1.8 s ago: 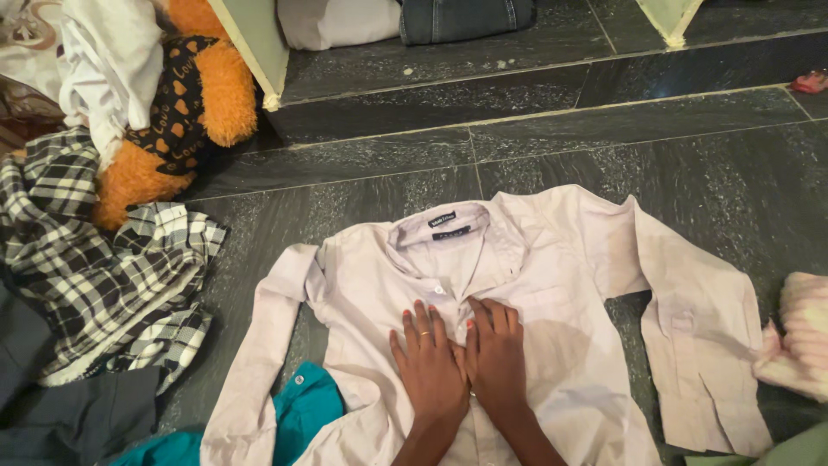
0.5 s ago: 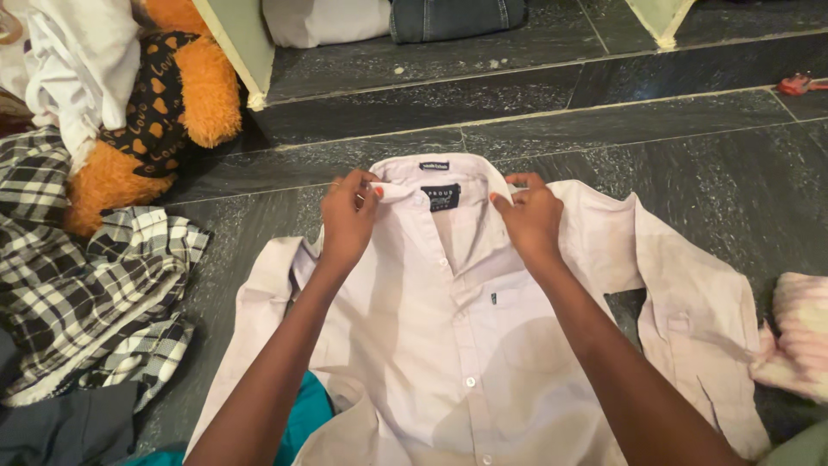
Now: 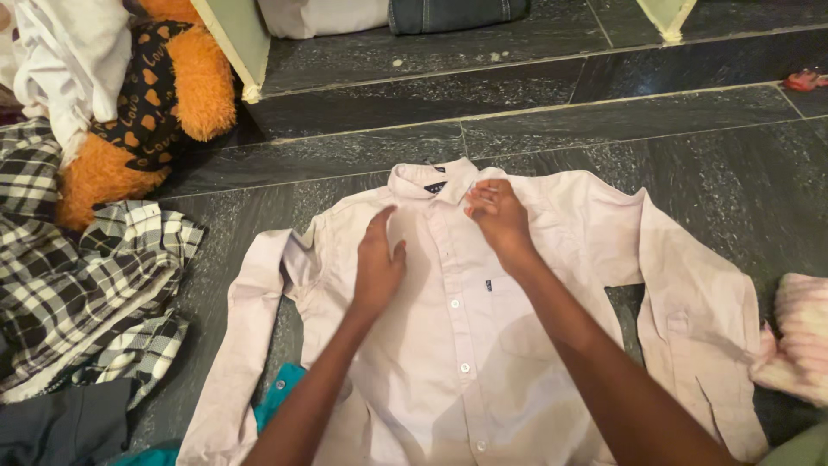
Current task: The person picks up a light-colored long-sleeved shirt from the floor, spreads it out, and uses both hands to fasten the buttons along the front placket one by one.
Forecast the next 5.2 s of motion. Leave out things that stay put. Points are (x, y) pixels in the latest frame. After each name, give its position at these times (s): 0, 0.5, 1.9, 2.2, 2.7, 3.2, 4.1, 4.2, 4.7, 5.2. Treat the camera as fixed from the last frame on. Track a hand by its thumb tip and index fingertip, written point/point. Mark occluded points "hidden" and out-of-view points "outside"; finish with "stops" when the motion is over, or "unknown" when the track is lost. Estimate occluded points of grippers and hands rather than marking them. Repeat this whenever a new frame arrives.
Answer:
pale pink long-sleeved shirt: (462, 339) (456, 353) (459, 384) (459, 388) (460, 388) stops
left hand: (402, 240)/(395, 207) (431, 300)/(430, 270) (444, 309)/(444, 297) (439, 305)/(441, 300) (438, 303)/(440, 300) (438, 304)/(440, 299) (443, 309)/(437, 306) (444, 310)/(437, 302) (443, 311)/(440, 278) (448, 322)/(460, 293)
right hand: (471, 210)/(478, 188) (439, 287)/(444, 266) (454, 291)/(457, 290) (455, 306)/(455, 293) (452, 306)/(453, 291) (451, 310)/(451, 297) (454, 309)/(453, 300) (456, 308)/(455, 300) (459, 307)/(458, 296) (462, 259)/(471, 250)

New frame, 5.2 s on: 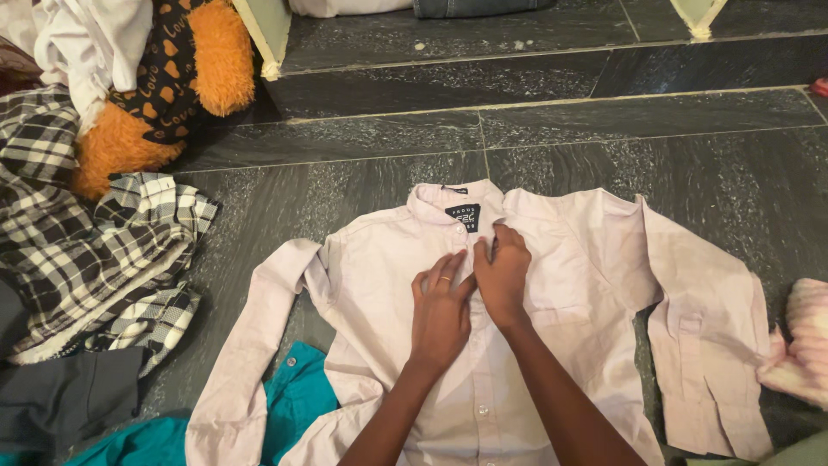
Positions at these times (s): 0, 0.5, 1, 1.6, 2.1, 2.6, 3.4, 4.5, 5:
pale pink long-sleeved shirt: (477, 371) (477, 371) (479, 372) (476, 378) (460, 402) (462, 405) (450, 417) (446, 421) (445, 423)
left hand: (464, 301)/(477, 273) (469, 273)/(462, 238) (452, 231)/(457, 225) (460, 245)/(463, 231) (456, 257)/(457, 248) (450, 263)/(450, 260) (437, 287)/(446, 278) (436, 297)/(443, 288) (436, 293)/(442, 288)
right hand: (481, 239)/(490, 231) (492, 242)/(495, 238) (496, 241)/(499, 234) (482, 255)/(484, 247) (475, 273)/(481, 267) (474, 279)/(480, 274) (467, 291)/(474, 295) (455, 302)/(461, 295) (454, 302)/(453, 288)

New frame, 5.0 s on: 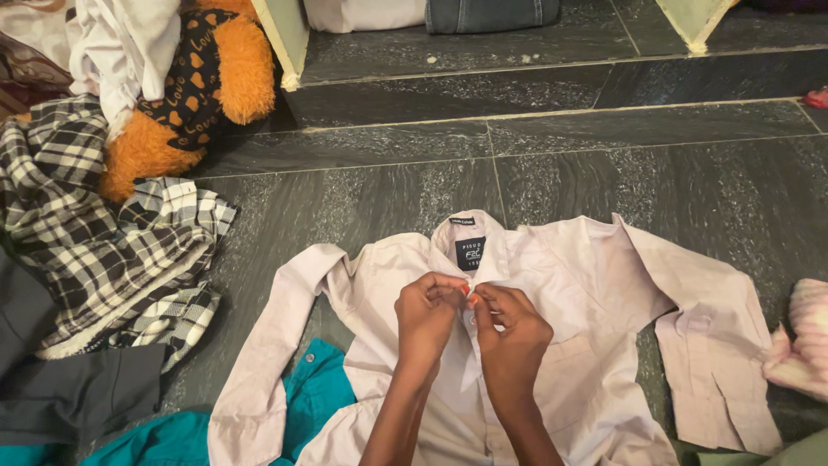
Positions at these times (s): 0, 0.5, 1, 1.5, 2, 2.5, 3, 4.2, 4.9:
pale pink long-sleeved shirt: (471, 414) (472, 414) (471, 414) (475, 413) (489, 399) (487, 344) (491, 320) (503, 250) (502, 244)
left hand: (460, 291)/(466, 286) (465, 295)/(469, 285) (451, 293)/(456, 287) (458, 293)/(461, 285) (422, 303)/(408, 276) (421, 286)/(376, 240) (443, 308)/(416, 258) (439, 253)/(429, 218) (406, 252)/(398, 220)
right hand: (479, 298)/(478, 285) (471, 300)/(479, 291) (467, 298)/(473, 295) (474, 298)/(472, 295) (508, 292)/(512, 263) (508, 255)/(554, 210) (495, 258)/(521, 228) (512, 193)/(536, 165) (567, 235)/(588, 205)

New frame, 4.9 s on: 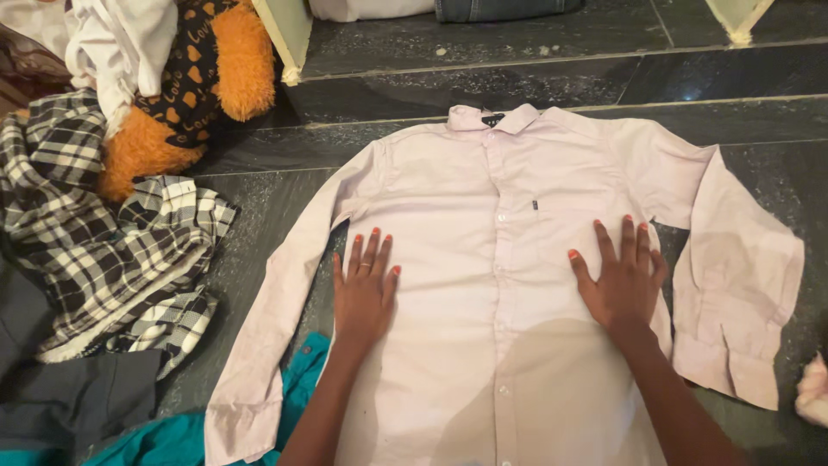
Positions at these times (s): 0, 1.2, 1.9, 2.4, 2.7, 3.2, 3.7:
pale pink long-sleeved shirt: (501, 265) (496, 291) (514, 299) (509, 302) (517, 295) stops
left hand: (395, 272)/(387, 237) (399, 307)/(380, 266) (413, 307)/(395, 265) (340, 336)/(331, 303) (296, 350)/(283, 318) (413, 337)/(401, 294) (256, 316)/(246, 286)
right hand: (574, 256)/(599, 223) (590, 257)/(601, 222) (579, 255)/(591, 218) (567, 280)/(589, 244) (574, 264)/(594, 230) (595, 271)/(611, 236) (614, 278)/(628, 246)

